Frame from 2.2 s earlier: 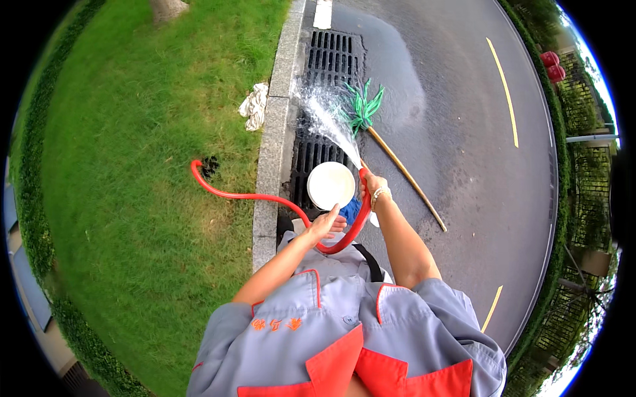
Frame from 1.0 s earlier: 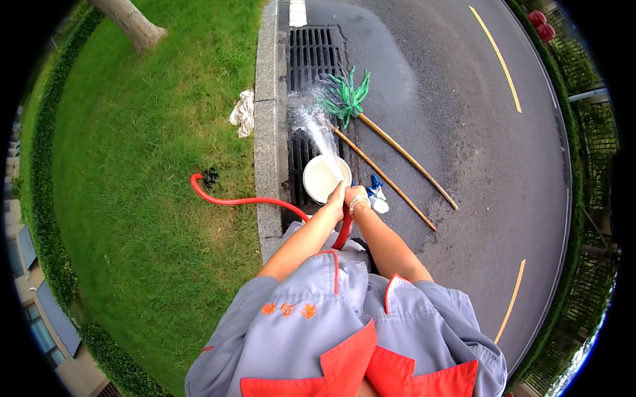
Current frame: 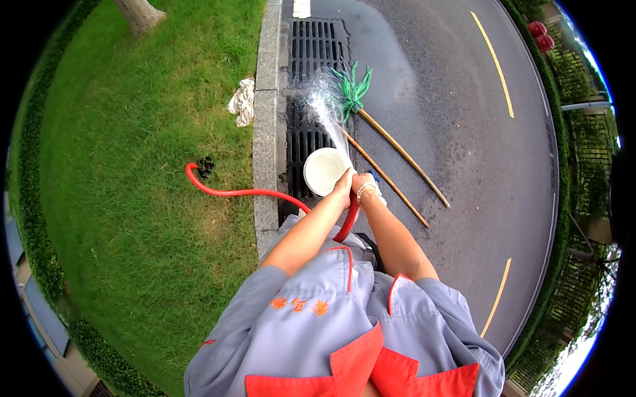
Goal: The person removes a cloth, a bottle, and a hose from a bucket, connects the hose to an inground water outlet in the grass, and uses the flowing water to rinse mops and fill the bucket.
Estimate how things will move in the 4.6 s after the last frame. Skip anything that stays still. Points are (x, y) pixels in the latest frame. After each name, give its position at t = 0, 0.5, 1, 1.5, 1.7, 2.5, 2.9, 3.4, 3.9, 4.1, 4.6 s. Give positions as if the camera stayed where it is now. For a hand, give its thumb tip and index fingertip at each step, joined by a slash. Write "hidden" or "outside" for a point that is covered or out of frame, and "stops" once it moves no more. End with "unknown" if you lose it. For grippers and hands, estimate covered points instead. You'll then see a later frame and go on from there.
left hand: (354, 167)/(361, 176) (354, 169)/(359, 177) (350, 166)/(356, 175) (354, 161)/(360, 169) (349, 160)/(355, 167) (356, 160)/(361, 168) (361, 160)/(366, 169) (352, 163)/(361, 169) (343, 169)/(348, 173) (343, 167)/(345, 172) (332, 168)/(333, 173)
right hand: (353, 174)/(353, 182) (354, 174)/(354, 181) (350, 172)/(350, 179) (353, 166)/(354, 174) (349, 164)/(351, 171) (357, 164)/(356, 172) (361, 164)/(361, 173) (357, 164)/(355, 171) (346, 165)/(343, 175) (345, 164)/(342, 174) (334, 162)/(331, 173)

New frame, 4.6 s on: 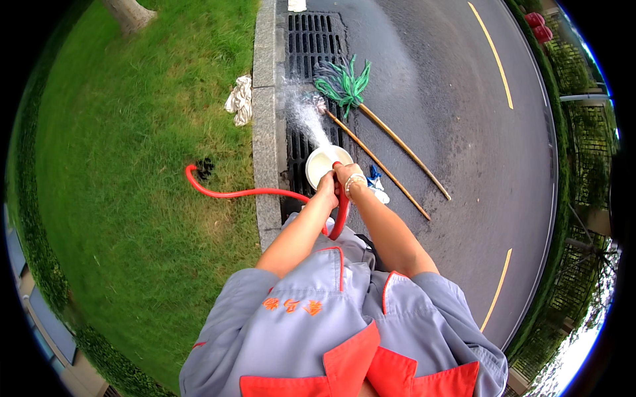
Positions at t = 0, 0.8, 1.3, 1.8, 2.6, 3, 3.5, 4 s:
red water hose: (277, 192) (280, 189) (297, 185) (289, 181) (277, 180) stops
left hand: (335, 169)/(336, 175) (340, 162)/(351, 173) (357, 156)/(364, 166) (358, 146)/(363, 157) (345, 140)/(352, 150) (344, 141)/(352, 150) (338, 142)/(346, 151) (344, 143)/(351, 152)
right hand: (337, 164)/(334, 175) (337, 169)/(339, 177) (353, 161)/(352, 170) (351, 153)/(350, 160) (343, 146)/(342, 156) (343, 145)/(341, 155) (336, 148)/(338, 158) (342, 151)/(340, 157)

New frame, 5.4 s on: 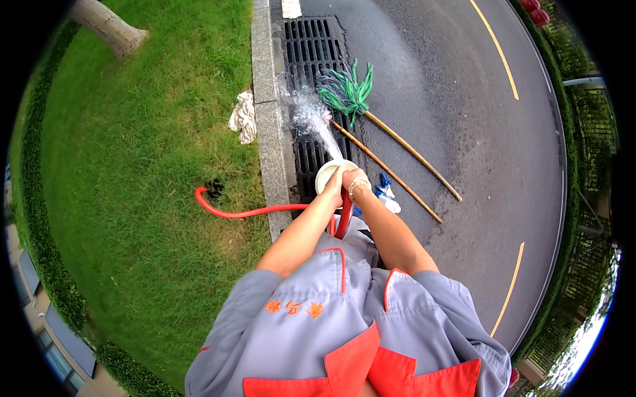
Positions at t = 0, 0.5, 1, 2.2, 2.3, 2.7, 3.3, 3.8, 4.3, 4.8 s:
red water hose: (283, 207) (288, 201) (312, 177) (329, 175) (330, 173) (332, 169) (322, 163) (311, 176) (300, 190) (299, 201)
small mop with thin wooden handle: (380, 163) (380, 163) (380, 163) (356, 155) (353, 153) (360, 143) (368, 144) (384, 151) stops
left hand: (346, 165)/(354, 174) (360, 188)/(360, 182) (350, 170)/(340, 150) (317, 160)/(305, 154) (318, 159)/(306, 154) (324, 156)/(312, 149) (326, 161)/(315, 155) (352, 174)/(338, 162) (369, 199)/(354, 191) (360, 182)/(362, 186)
right hand: (344, 169)/(348, 175) (351, 158)/(348, 165) (335, 145)/(332, 152) (358, 157)/(357, 152) (356, 157)/(355, 151) (358, 144)/(362, 145) (367, 145)/(368, 142) (338, 155)/(333, 161) (354, 174)/(351, 179) (358, 183)/(354, 190)

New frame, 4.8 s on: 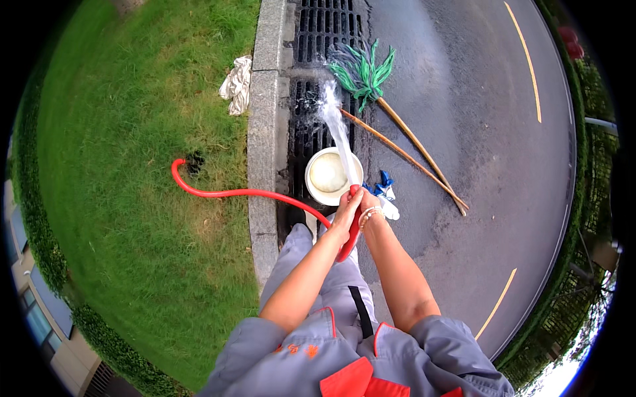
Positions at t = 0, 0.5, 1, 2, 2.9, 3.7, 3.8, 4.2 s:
left hand: (357, 188)/(359, 190) (355, 193)/(356, 199) (354, 191)/(352, 196) (332, 193)/(345, 197) (335, 191)/(343, 199) stops
right hand: (355, 185)/(348, 192) (346, 190)/(341, 197) (345, 190)/(339, 197) (335, 192)/(336, 201) (340, 190)/(339, 200) stops

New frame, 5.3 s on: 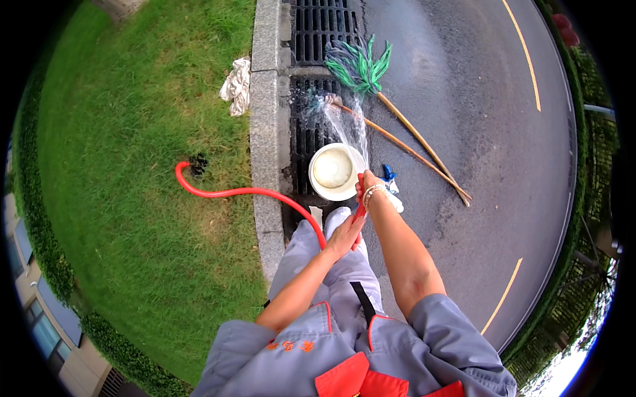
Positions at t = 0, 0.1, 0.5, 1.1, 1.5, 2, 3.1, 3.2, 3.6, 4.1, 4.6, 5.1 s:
red water hose: (285, 199) (285, 200) (283, 198) (291, 198) (309, 196) (318, 199) (326, 254) (331, 254) (346, 247) (344, 252) (334, 247) (322, 251)
left hand: (361, 217)/(363, 228) (361, 215)/(363, 226) (359, 209)/(360, 222) (372, 209)/(370, 224) (387, 205)/(385, 220) (391, 212)/(388, 222) (418, 260)/(404, 254) (423, 259)/(409, 253) (435, 259)/(423, 251) (436, 258)/(424, 252) (429, 265)/(419, 255) (423, 268)/(413, 262)
right hand: (364, 172)/(357, 180) (361, 171)/(355, 178) (363, 165)/(356, 173) (369, 167)/(363, 176) (377, 167)/(373, 175) (381, 169)/(377, 180) (417, 187)/(412, 196) (420, 187)/(415, 196) (431, 186)/(427, 195) (432, 187)/(428, 195) (430, 191)/(427, 200) (422, 192)/(418, 201)

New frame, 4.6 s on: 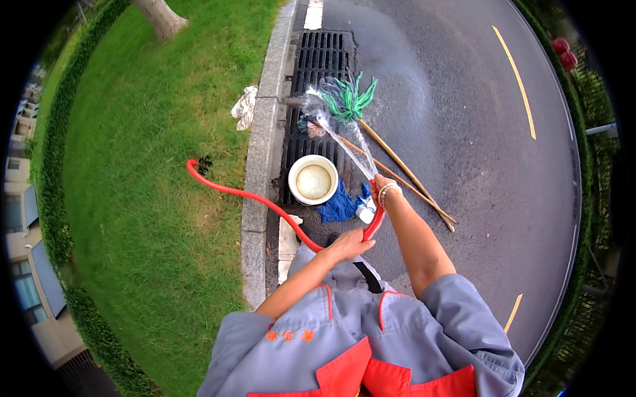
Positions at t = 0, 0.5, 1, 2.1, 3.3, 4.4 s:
red water hose: (284, 215) (275, 220) (272, 218) (277, 235) (285, 243) (277, 244)
left hand: (373, 243)/(366, 237) (366, 245)/(359, 242) (358, 248)/(351, 245) (353, 261)/(345, 257) (357, 259)/(348, 255) (346, 267)/(339, 262)
right hand: (377, 178)/(373, 185) (368, 178)/(364, 186) (363, 183)/(358, 191) (358, 197)/(353, 206) (358, 193)/(353, 203) (352, 202)/(347, 211)

